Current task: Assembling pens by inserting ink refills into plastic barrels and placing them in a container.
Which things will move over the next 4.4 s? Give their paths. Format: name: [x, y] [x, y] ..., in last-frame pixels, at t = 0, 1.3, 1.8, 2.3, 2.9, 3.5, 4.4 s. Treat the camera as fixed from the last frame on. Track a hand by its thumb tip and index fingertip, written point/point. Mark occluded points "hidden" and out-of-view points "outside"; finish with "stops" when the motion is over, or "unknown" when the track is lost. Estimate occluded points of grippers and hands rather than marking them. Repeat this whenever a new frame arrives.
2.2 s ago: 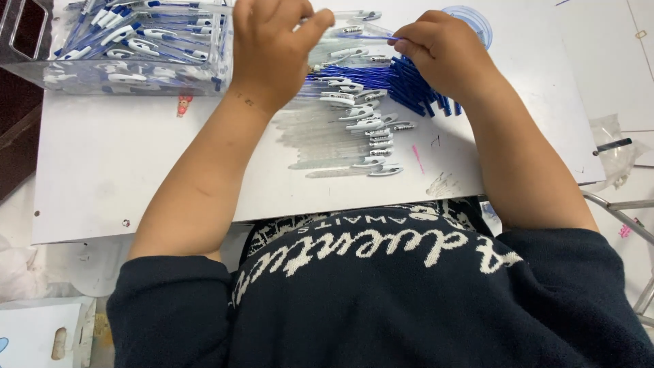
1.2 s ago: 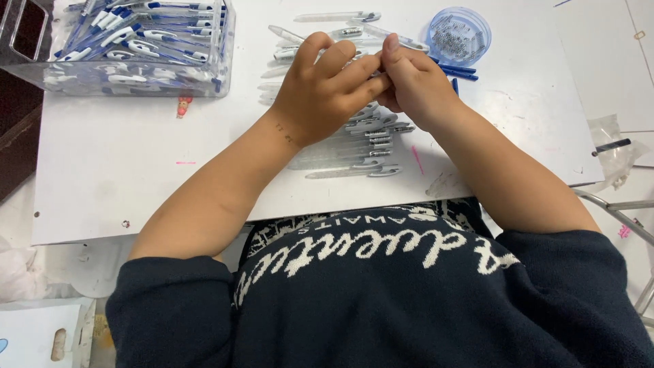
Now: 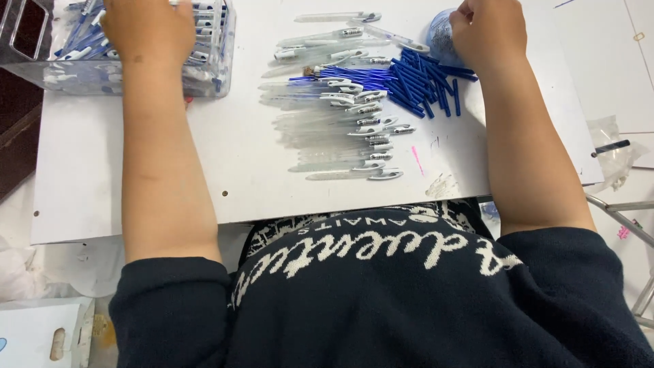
clear pen with white clip: hidden hidden [313, 70] [298, 61] [290, 52] [315, 47] [324, 51]
short blue plastic tube: hidden hidden hidden [375, 52] [438, 75] hidden hidden
left hand: [190, 16]/[175, 3] [204, 8]/[218, 3] [362, 73]/[353, 72] [336, 59]/[348, 50] [327, 54]/[339, 39] [357, 58]/[370, 70] [366, 60]/[381, 63]

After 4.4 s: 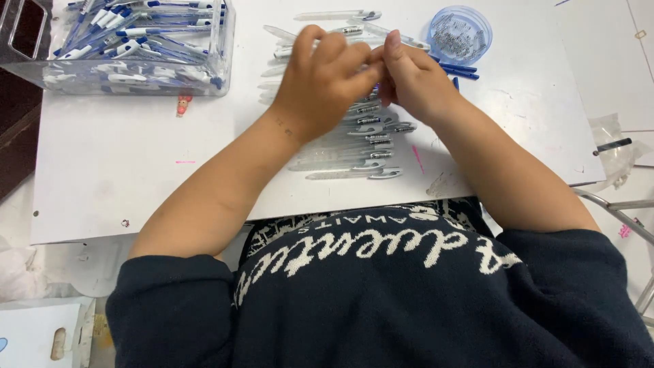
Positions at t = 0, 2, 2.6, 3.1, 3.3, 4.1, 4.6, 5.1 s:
clear pen with white clip: hidden hidden [333, 29] [332, 19] [339, 15] [320, 67] [295, 56] [296, 59]
short blue plastic tube: hidden hidden hidden hidden hidden hidden [411, 24] [431, 73]
left hand: [366, 58]/[381, 61] [311, 15]/[309, 11] [351, 35]/[353, 21] [308, 6]/[314, 1] outside [364, 72]/[364, 54] [333, 46]/[348, 33] [323, 54]/[350, 37]
right hand: [391, 32]/[364, 77] [394, 37]/[389, 14] [405, 30]/[406, 17] [389, 41]/[380, 36] [393, 36]/[387, 27] [382, 54]/[385, 62] [439, 4]/[434, 35] [427, 61]/[434, 65]

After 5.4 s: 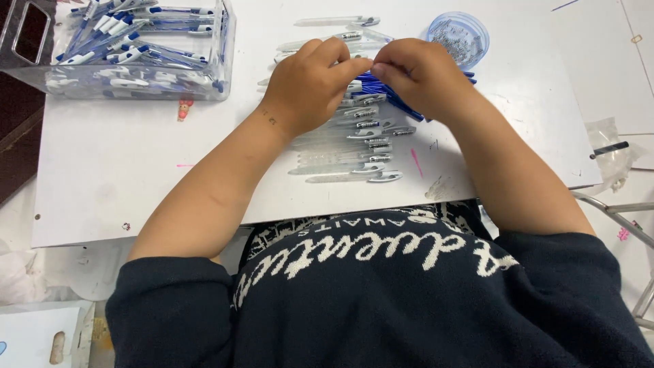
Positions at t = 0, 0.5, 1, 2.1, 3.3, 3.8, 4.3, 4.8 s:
clear pen with white clip: [312, 74] [287, 61] [324, 58] hidden hidden hidden hidden hidden
clear pen with white clip: hidden hidden hidden hidden hidden [316, 72] [304, 61] [298, 52]
left hand: [336, 80]/[365, 64] [317, 49]/[339, 25] [364, 69]/[373, 84] [317, 46]/[312, 48] [273, 15]/[294, 9] [363, 74]/[361, 72] [331, 62]/[367, 44] [327, 56]/[355, 41]
right hand: [379, 69]/[379, 68] [383, 62]/[383, 55] [383, 46]/[376, 97] [442, 20]/[447, 31] [404, 32]/[403, 16] [382, 65]/[382, 91] [407, 29]/[401, 67] [405, 75]/[412, 66]

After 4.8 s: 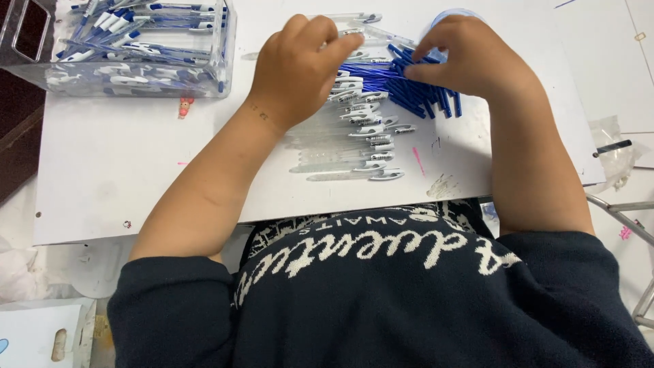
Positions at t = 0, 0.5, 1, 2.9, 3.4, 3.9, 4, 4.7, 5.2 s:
clear pen with white clip: [298, 49] [312, 34] [268, 20] hidden hidden hidden hidden hidden hidden
clear pen with white clip: hidden hidden hidden hidden hidden hidden hidden [385, 42] [328, 61]
left hand: [328, 53]/[356, 38] [349, 50]/[370, 62] [313, 28]/[328, 26] [175, 49]/[191, 25] [186, 52]/[203, 57] [252, 7]/[259, 12] [283, 21]/[286, 31] [356, 63]/[361, 85] [340, 85]/[356, 83]
right hand: [407, 73]/[413, 64] [369, 76]/[372, 75] [408, 42]/[400, 43] unknown

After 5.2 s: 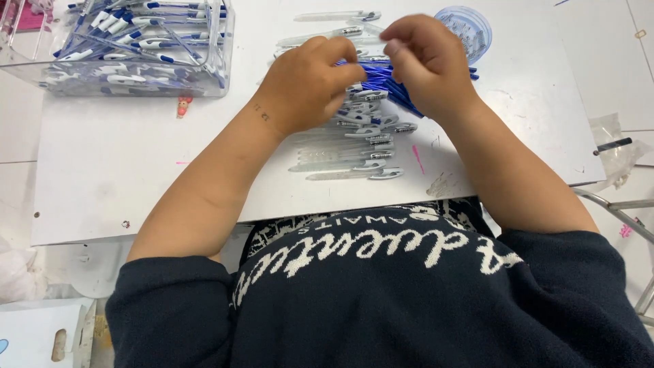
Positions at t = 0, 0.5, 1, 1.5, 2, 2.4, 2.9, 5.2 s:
clear pen with white clip: [327, 59] [308, 75] [313, 71] [294, 60] [291, 61] [300, 63] [296, 56] hidden
short blue plastic tube: hidden hidden hidden [405, 26] [433, 72] hidden hidden hidden
thin blue ink refill: hidden hidden hidden [363, 35] [369, 38] [372, 56] hidden hidden
left hand: [339, 84]/[355, 81] [353, 119]/[346, 113] [359, 74]/[359, 61] [336, 52]/[352, 36] [331, 55]/[343, 46] [331, 67]/[355, 54] [335, 56]/[354, 33] [182, 26]/[186, 2]
right hand: [395, 45]/[383, 42] [375, 65]/[375, 67] [381, 57]/[385, 64] [429, 4]/[431, 28] [429, 56]/[452, 75] [393, 57]/[391, 61] [384, 49]/[380, 32] [435, 13]/[441, 26]

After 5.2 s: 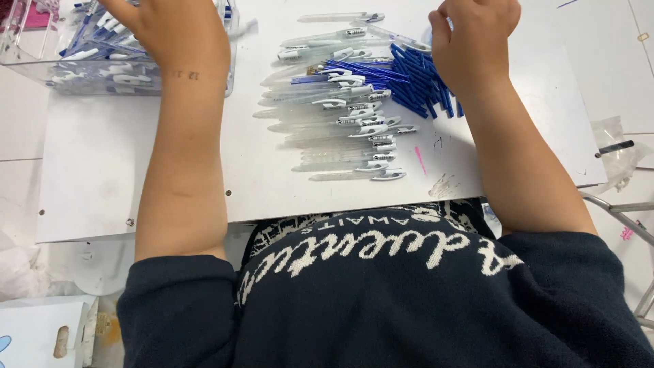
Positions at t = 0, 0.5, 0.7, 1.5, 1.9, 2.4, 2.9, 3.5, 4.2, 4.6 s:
clear pen with white clip: [233, 33] [282, 36] [282, 36] [332, 53] [334, 50] [304, 52] [315, 62] [282, 49] [324, 56] [336, 45]
short blue plastic tube: hidden [325, 44] [325, 44] [384, 45] [388, 49] hidden hidden hidden hidden hidden
thin blue ink refill: hidden hidden hidden hidden hidden [359, 34] [372, 59] [376, 45] hidden hidden
left hand: [185, 25]/[189, 2] [213, 27]/outside unknown
right hand: [437, 15]/[442, 27] [426, 18]/[431, 29] [418, 28]/[418, 32] [395, 46]/[388, 45] [399, 37]/[402, 58] [440, 39]/[450, 58] [384, 61]/[381, 63] [411, 48]/[401, 55] [389, 45]/[363, 76] [392, 38]/[393, 80]

